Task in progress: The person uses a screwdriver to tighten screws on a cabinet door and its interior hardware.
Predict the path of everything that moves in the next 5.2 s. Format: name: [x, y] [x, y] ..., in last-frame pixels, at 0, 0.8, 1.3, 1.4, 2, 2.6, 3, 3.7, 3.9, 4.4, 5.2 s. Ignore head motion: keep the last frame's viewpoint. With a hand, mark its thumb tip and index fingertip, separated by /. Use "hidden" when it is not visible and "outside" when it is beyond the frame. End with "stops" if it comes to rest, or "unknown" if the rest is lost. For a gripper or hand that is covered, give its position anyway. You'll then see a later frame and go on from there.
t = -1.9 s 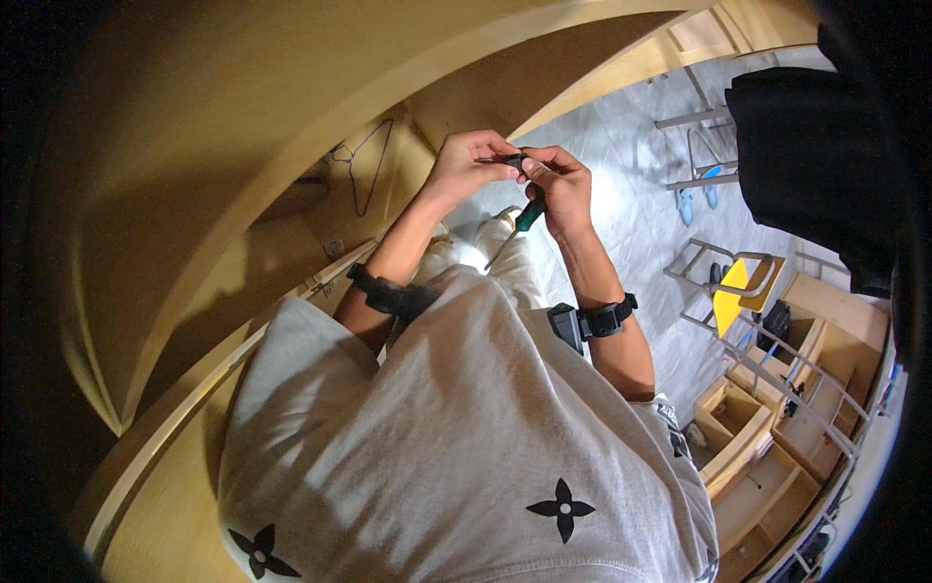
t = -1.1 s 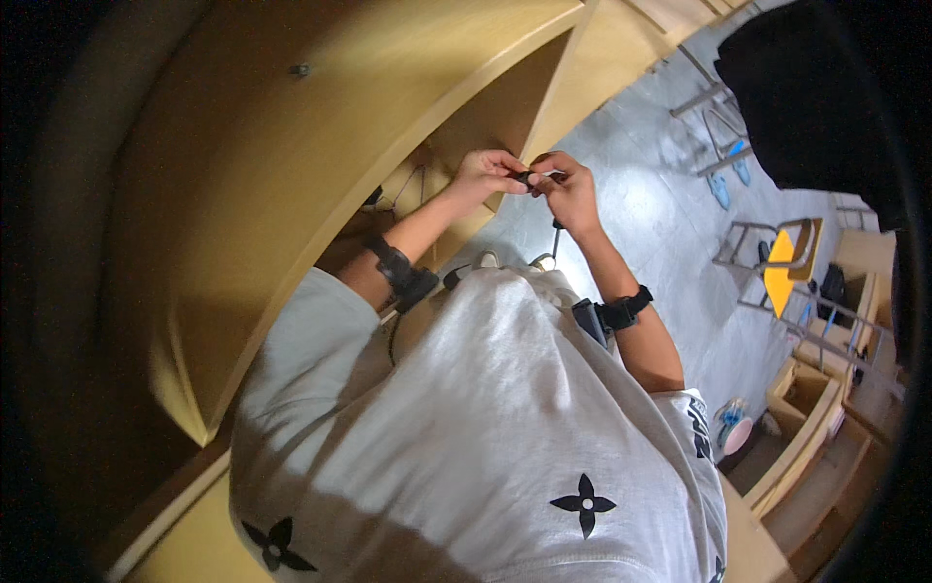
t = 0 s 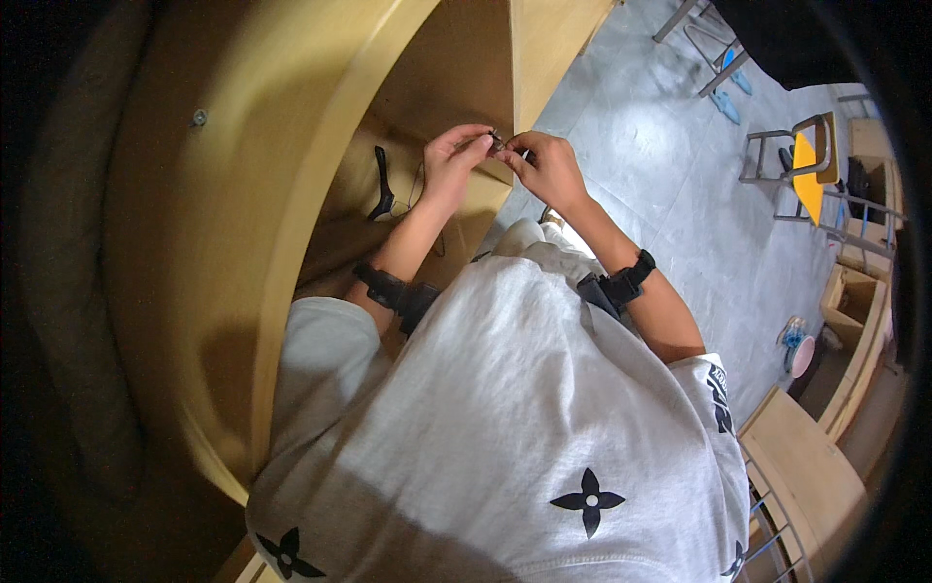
green-handled screwdriver: hidden hidden hidden hidden hidden hidden hidden [593, 214] [605, 244] [579, 213] [533, 204]
left hand: [486, 140]/[489, 129] [492, 133]/[490, 125] [493, 134]/[490, 127] [492, 134]/[490, 124] [494, 129]/[492, 121] [497, 130]/[490, 129] [502, 131]/[494, 130] [494, 129]/[494, 129] [492, 126]/[496, 126] stops
right hand: [506, 155]/[513, 150] [511, 145]/[515, 140] [513, 144]/[519, 138] [514, 144]/[518, 138] [515, 142]/[520, 137] [515, 140]/[521, 140] [515, 140]/[521, 140] [607, 166]/[595, 155] [619, 210]/[610, 217] [586, 237]/[578, 233] [538, 227]/[537, 236]

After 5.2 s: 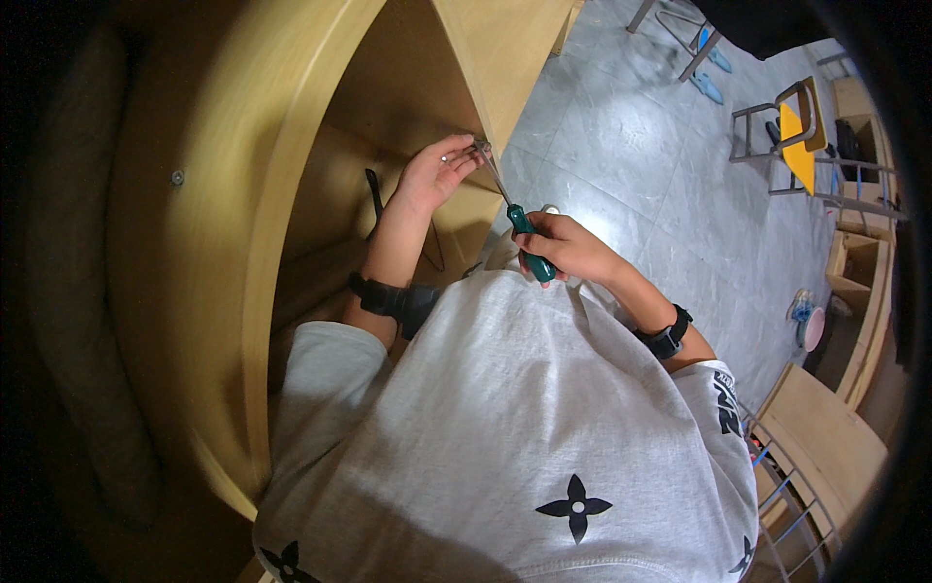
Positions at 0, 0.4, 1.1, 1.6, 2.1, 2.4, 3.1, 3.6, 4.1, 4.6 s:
green-handled screwdriver: [515, 214] [523, 218] [495, 197] [486, 204] [491, 214] [586, 236] [571, 245] [599, 220] [480, 241] [475, 236]
right hand: [523, 238]/[524, 246] [525, 236]/[525, 244] [498, 208]/[493, 224] [482, 221]/[482, 234] [491, 224]/[486, 230] [565, 257]/[574, 261] [573, 257]/[581, 248] [586, 231]/[600, 240] [475, 221]/[481, 255] [467, 230]/[476, 257]

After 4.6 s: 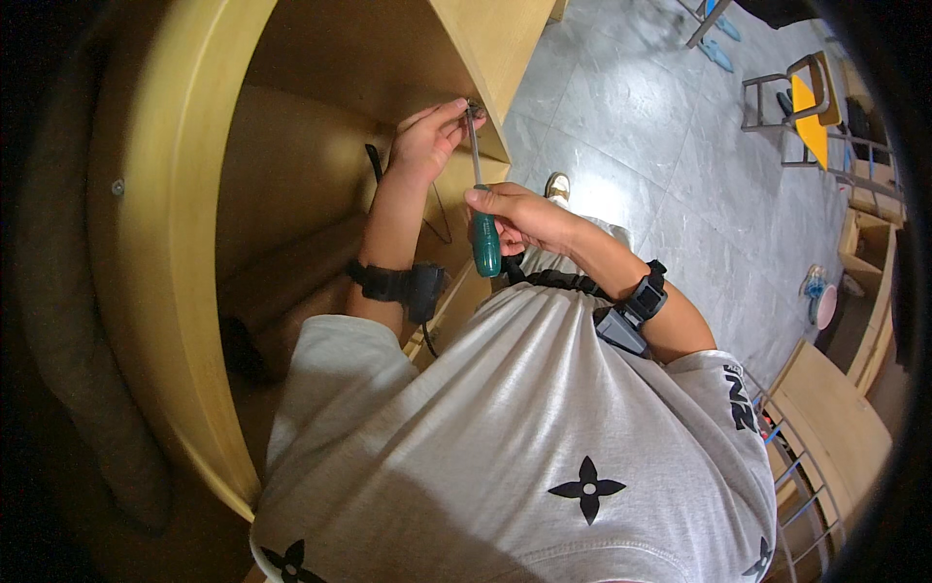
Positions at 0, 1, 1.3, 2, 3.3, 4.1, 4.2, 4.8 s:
green-handled screwdriver: [481, 197] [472, 194] [468, 194] [448, 198] [439, 201] [435, 200] [435, 200] [449, 201]
left hand: [457, 105]/[464, 102] [453, 105]/[464, 106] [467, 131]/[470, 139] [466, 139]/[462, 135] [464, 141]/[471, 150] [460, 139]/[466, 147] [461, 139]/[466, 147] [467, 136]/[474, 140]
right hand: [471, 190]/[482, 220] [461, 192]/[469, 217] [458, 190]/[461, 217] [442, 214]/[447, 223] [439, 218]/[424, 201] [425, 230]/[424, 229] [425, 230]/[424, 228] [429, 247]/[435, 232]

